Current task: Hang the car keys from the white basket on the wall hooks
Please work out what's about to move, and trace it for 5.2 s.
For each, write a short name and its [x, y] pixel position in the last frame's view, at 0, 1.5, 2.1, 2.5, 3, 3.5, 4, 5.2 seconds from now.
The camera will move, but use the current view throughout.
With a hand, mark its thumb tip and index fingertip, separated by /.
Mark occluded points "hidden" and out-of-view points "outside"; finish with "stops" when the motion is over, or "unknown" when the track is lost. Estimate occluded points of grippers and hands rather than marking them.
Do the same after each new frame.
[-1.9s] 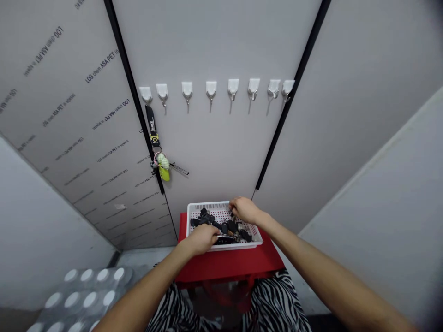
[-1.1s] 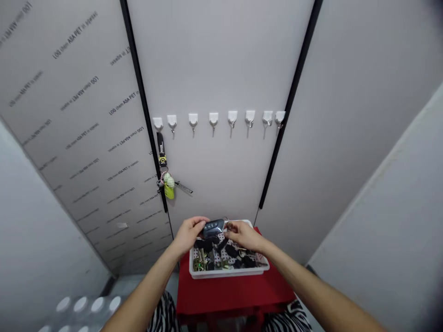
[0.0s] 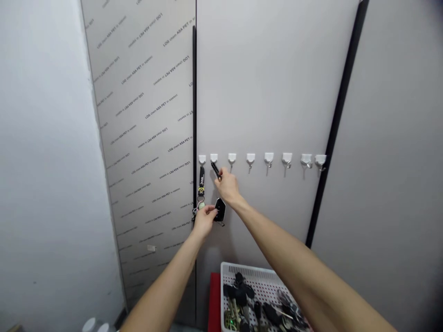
black keys on silver clip: hidden hidden hidden hidden [248, 292] [246, 289] [246, 276] [232, 184]
left hand: [217, 210]/[217, 208] [226, 251]/[227, 244] [242, 276]/[246, 271] [251, 273]/[253, 267] [240, 292]/[240, 288] [241, 291]/[246, 281] [237, 267]/[237, 256] [234, 177]/[236, 181]
right hand: [219, 180]/[219, 176] [277, 302]/[270, 299] [258, 287]/[245, 273] [262, 281]/[255, 282] [268, 286]/[265, 290] [266, 286]/[254, 282] [253, 277]/[252, 281] [233, 173]/[234, 170]

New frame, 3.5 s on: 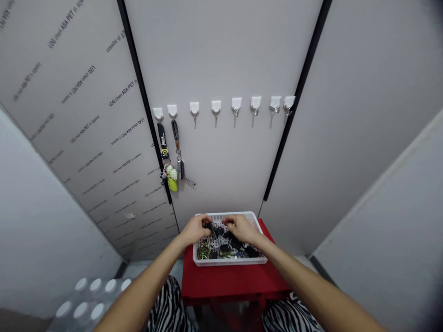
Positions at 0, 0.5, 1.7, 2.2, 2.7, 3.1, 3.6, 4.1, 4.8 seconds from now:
black keys on silver clip: [213, 231] [212, 222] [198, 141] stops
large bunch of black keys on silver clip: hidden hidden hidden [247, 236] [247, 236] [248, 232] [246, 228] [226, 181] [217, 148]
left hand: [208, 233]/[213, 225] [202, 217]/[203, 208] [197, 132]/[200, 136] [194, 180]/[194, 174] [213, 236]/[216, 230] [215, 237]/[218, 231] [215, 235]/[219, 229] [228, 187]/[229, 182] [217, 147]/[214, 144]
right hand: [230, 225]/[220, 224] [218, 221]/[217, 225] [194, 126]/[196, 123] [221, 192]/[218, 187] [255, 232]/[250, 231] [246, 229]/[250, 230] [250, 229]/[248, 232] [226, 168]/[224, 169] [214, 127]/[217, 126]

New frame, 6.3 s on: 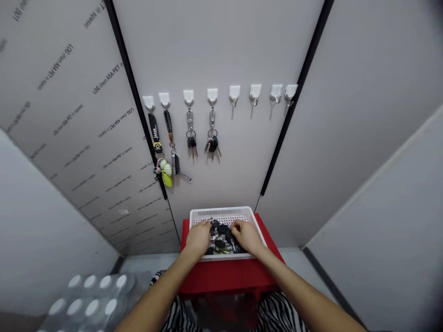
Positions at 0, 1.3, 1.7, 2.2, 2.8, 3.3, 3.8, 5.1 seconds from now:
black keys with round fob: [226, 231] [236, 113] [233, 122] stops
black keys on small clasp: [215, 226] [215, 226] [215, 226] [215, 226] [215, 226] [217, 229] [227, 212] [238, 186]
left hand: [207, 232]/[211, 230] [234, 128]/[231, 114] [231, 137]/[228, 126] [208, 223]/[210, 216] [209, 224]/[212, 225] [215, 222]/[220, 223] [228, 205]/[229, 199] [238, 170]/[242, 163]
right hand: [233, 228]/[231, 232] [242, 98]/[238, 103] [238, 105]/[235, 110] [228, 220]/[223, 220] [237, 230]/[230, 229] [238, 219]/[233, 217] [232, 204]/[229, 201] [246, 175]/[245, 177]

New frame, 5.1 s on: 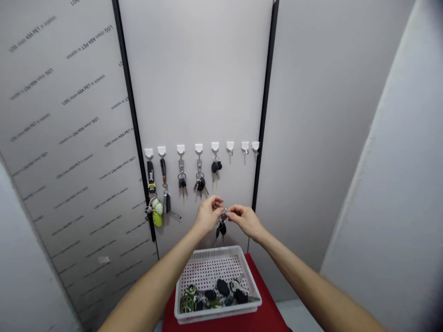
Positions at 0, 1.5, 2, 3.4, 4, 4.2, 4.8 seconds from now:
black keys on small clasp: [222, 224] [230, 170] stops
small ring of black-headed keys: [237, 292] hidden [233, 287] [245, 194] [248, 159] [246, 164] [246, 165]
pair of black car keys: [223, 288] [223, 288] [216, 278] [210, 280] stops
left hand: [221, 210]/[223, 203] [212, 288]/[214, 284] [208, 275]/[210, 276] [243, 207]/[243, 194] [249, 171]/[246, 160] [247, 177]/[243, 166] [198, 269]/[204, 262]
right hand: [227, 214]/[226, 217] [230, 284]/[227, 284] [235, 285]/[233, 283] [249, 188]/[246, 185] [250, 152]/[247, 152] [250, 157]/[246, 156] [221, 279]/[216, 280]

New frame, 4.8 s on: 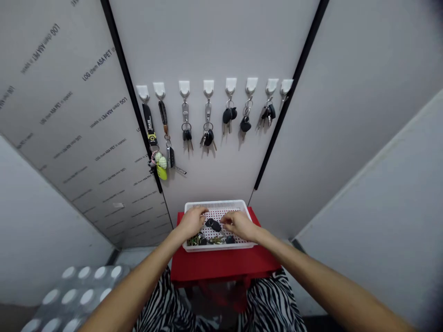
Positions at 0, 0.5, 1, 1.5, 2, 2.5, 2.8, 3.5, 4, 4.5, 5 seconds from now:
pair of black car keys: [213, 225] [210, 224] [245, 188] [287, 105] [281, 112] [279, 116] stops
left hand: [203, 217]/[209, 212] [196, 220]/[202, 218] [197, 223]/[204, 221] [203, 215]/[209, 214] [198, 219]/[205, 215] [202, 208]/[207, 203] [203, 132]/[181, 103] [195, 128]/[169, 88] [196, 176]/[194, 158] [235, 235]/[230, 221] [216, 211]/[209, 198]
right hand: [225, 225]/[220, 225] [214, 225]/[211, 226] [252, 178]/[251, 182] [300, 90]/[295, 92] [292, 99]/[286, 100] [252, 167]/[247, 164] [228, 140]/[239, 107] [204, 127]/[225, 81] [199, 175]/[193, 158] [235, 230]/[227, 219] [230, 220]/[223, 213]

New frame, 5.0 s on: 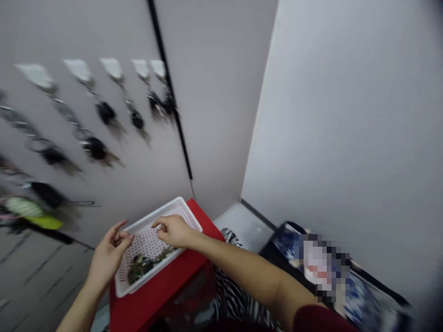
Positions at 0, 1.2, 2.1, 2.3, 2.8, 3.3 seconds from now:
black lanyard keychain with green charms: [21, 205] outside [132, 249] [127, 260] [102, 274] [102, 274]
car key fob with leather strap: [38, 188] outside [144, 244] [145, 253] [134, 264] [134, 264]
black keys on silver clip: [42, 146] [42, 146] [42, 146] [42, 146] [42, 146] [30, 143]
left hand: [135, 235]/[129, 222] outside [131, 233]/[144, 230] [123, 246]/[133, 239] [59, 207]/[59, 195] [31, 142]/[33, 142]
right hand: [160, 232]/[152, 229] outside [140, 232]/[136, 242] [143, 241]/[142, 251] [83, 172]/[88, 173] [51, 122]/[63, 126]

